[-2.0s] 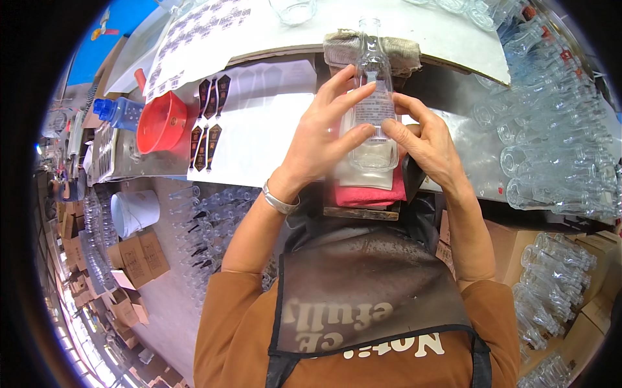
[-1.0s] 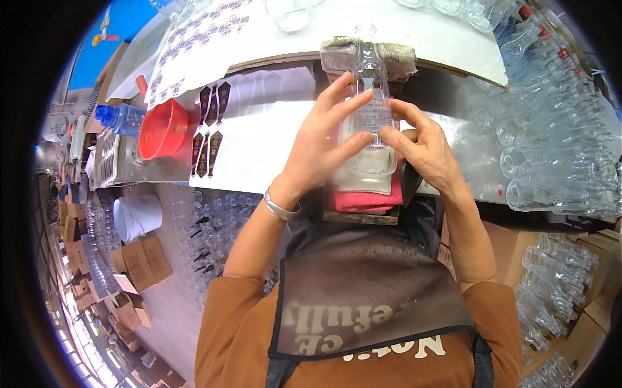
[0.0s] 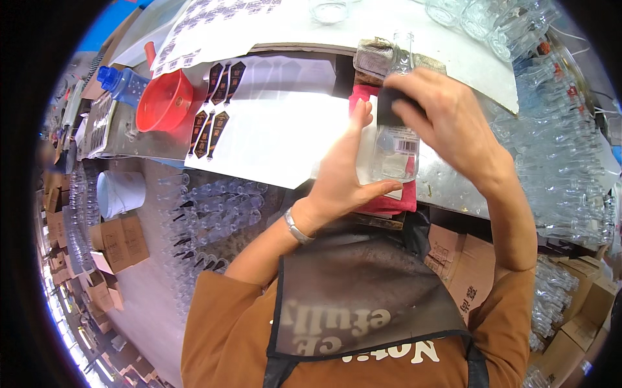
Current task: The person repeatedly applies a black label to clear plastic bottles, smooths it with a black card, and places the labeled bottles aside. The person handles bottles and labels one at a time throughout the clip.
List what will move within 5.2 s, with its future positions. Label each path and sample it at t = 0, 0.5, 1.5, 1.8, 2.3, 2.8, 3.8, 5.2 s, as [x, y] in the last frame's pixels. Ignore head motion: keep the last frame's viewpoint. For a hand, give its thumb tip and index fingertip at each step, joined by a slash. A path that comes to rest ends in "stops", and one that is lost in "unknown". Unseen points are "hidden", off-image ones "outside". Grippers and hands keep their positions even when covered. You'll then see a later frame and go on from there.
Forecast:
clear bottle: [398, 124] [395, 112] [399, 114] [405, 97] [397, 115] [195, 227] [233, 230] hidden
black card: [393, 107] [378, 176] [418, 91] [376, 142] [400, 157] [415, 169] [436, 126] [453, 130]
left hand: [395, 186]/[359, 99] [390, 188]/[344, 100] [381, 185]/[358, 107] [331, 131]/[316, 81] [422, 56]/[398, 24] [148, 218]/[139, 189] [232, 235]/[225, 237] [395, 131]/[389, 93]
right hand: [401, 101]/[394, 85] [388, 147]/[378, 134] [430, 98]/[427, 73] [391, 131]/[386, 121] [418, 172]/[414, 162] [427, 168]/[426, 149] [447, 117]/[440, 104] [439, 65]/[434, 40]

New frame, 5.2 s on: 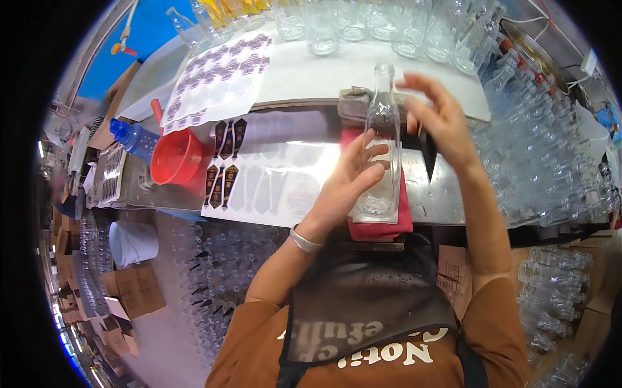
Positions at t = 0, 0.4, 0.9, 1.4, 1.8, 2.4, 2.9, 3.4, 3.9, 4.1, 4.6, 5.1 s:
black card: [429, 153] [408, 204] [425, 227] [424, 231] [424, 231] [432, 231] [426, 204] [410, 174] [414, 175] [419, 213] [414, 224] [428, 211]
black tie-shaped label: [238, 134] [238, 134] [238, 134] [250, 179] [275, 187] [356, 109] [385, 160] [384, 166] stops
left hand: [380, 165]/[373, 133] [383, 173]/[360, 143] [280, 162]/[250, 148] [292, 179]/[274, 162] [289, 225]/[286, 191] [355, 144]/[364, 131] [385, 205]/[381, 189] [382, 163]/[383, 124] [383, 166]/[369, 120] [381, 203]/[360, 143] [377, 181]/[363, 145] [373, 175]/[358, 139]
right hand: [406, 101]/[400, 78] [395, 198]/[398, 167] [421, 189]/[414, 177] [419, 190]/[413, 183] [417, 187]/[412, 182] [428, 187]/[424, 181] [415, 166]/[412, 161] [387, 126]/[388, 129] [395, 126]/[388, 128] [397, 172]/[396, 152] [393, 181]/[394, 159] [420, 158]/[408, 153]

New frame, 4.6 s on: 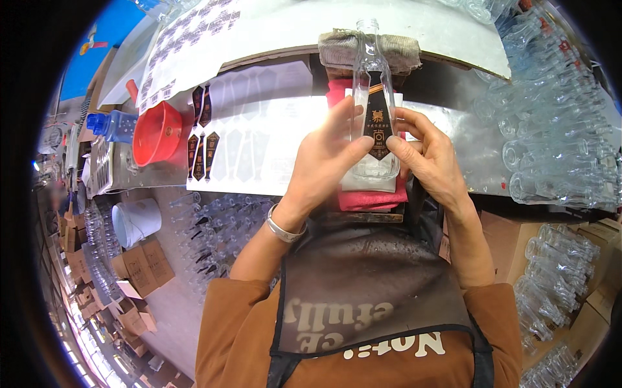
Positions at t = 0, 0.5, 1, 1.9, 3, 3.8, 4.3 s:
black card: [416, 194] [433, 178] [428, 115] [422, 47] [416, 130] [379, 54] [359, 134]
black tie-shaped label: [377, 120] [376, 122] [378, 120] [378, 123] [378, 123] [382, 120] [379, 93]
left hand: [369, 142]/[353, 98] [364, 136]/[346, 92] [375, 117]/[370, 71] [360, 79]/[349, 76] [367, 66]/[374, 87] [377, 185]/[334, 106] [374, 184]/[333, 108]
right hand: [390, 143]/[392, 114] [424, 114]/[410, 107] [439, 104]/[433, 88] [439, 38]/[429, 20] [381, 73]/[379, 92] [390, 67]/[369, 49] [387, 150]/[371, 136]

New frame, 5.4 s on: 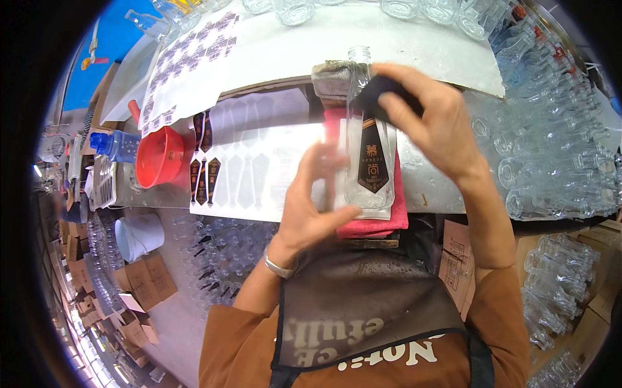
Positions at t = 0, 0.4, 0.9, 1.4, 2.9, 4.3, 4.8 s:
black card: [381, 97] [418, 115] [404, 162] [410, 153] [415, 206] [442, 217] [440, 225]
clear barcode label: hidden hidden hidden hidden hidden [157, 122] [149, 133]
left hand: [357, 202]/[327, 135] [365, 105]/[355, 105] [357, 102]/[354, 101] [371, 90]/[363, 111] [380, 206]/[347, 128] [166, 112]/[151, 113] [154, 136]/[152, 131]
right hand: [390, 90]/[382, 61] [430, 100]/[418, 81] [367, 108]/[375, 110] [386, 92]/[373, 117] [412, 150]/[383, 168] [428, 172]/[430, 154] [425, 179]/[427, 161]

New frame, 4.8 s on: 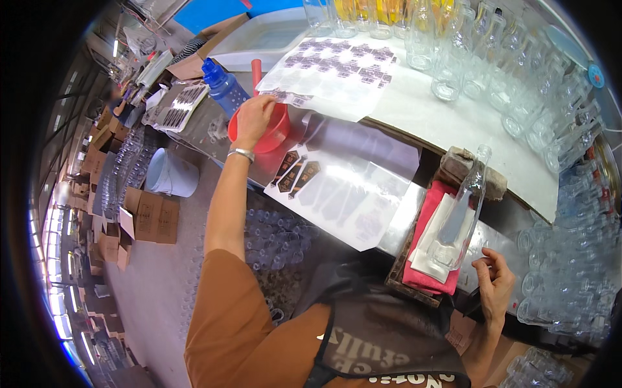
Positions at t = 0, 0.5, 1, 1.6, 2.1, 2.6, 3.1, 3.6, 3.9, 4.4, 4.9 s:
black card: [472, 303] [471, 297] [461, 274] [462, 276] [462, 277] [488, 243] [498, 198] [429, 255] [440, 262] [463, 223] [505, 196]
clear barcode label: [269, 97] [480, 195] [459, 221] [459, 223] [458, 221] [464, 225] [464, 224] [470, 217] [466, 219] [460, 225] [465, 225]
left hand: [272, 103]/[272, 98] [450, 240]/[478, 208] [449, 234]/[468, 204] [452, 233]/[468, 203] unknown
right hand: [478, 263]/[485, 251] [474, 258]/[480, 244] [464, 230]/[467, 214] [465, 233]/[468, 215] [466, 231]/[467, 213] [504, 233]/[494, 227] [504, 202]/[509, 184] [446, 253]/[441, 241] [446, 262]/[437, 252] [475, 244]/[478, 233] [508, 199]/[515, 183]

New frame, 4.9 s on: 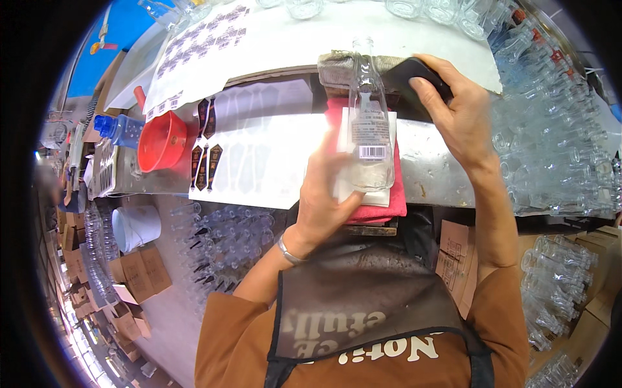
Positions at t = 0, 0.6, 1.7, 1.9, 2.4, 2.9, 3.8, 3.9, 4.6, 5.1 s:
black card: [410, 80] [360, 151] [399, 115] [386, 117] [366, 139] outside [425, 132] [435, 171] [428, 217] [437, 212]
clear bottle: [369, 121] [371, 117] [249, 263] [261, 258] hidden hidden hidden hidden hidden hidden
clear barcode label: [370, 134] [374, 119] hidden hidden hidden hidden hidden hidden hidden hidden
clear bottle: hidden hidden hidden hidden hidden outside [369, 126] [369, 119] [383, 122] [383, 122]
black tie-shaped label: [213, 163] [213, 163] [213, 163] [213, 163] [213, 163] [213, 163] [213, 163] [213, 163] [205, 165] [256, 179]
left hand: [350, 188]/[320, 126] [294, 121]/[271, 79] [229, 260]/[223, 259] [256, 261]/[248, 261] [261, 256]/[252, 257] [196, 231]/[187, 226] [368, 135]/[343, 99] [371, 144]/[342, 103] [244, 159]/[217, 147] [266, 205]/[258, 184]
right hand: [414, 80]/[416, 59] [381, 167]/[375, 155] [411, 106]/[402, 92] [397, 107]/[389, 96] [372, 122]/[363, 104] unknown

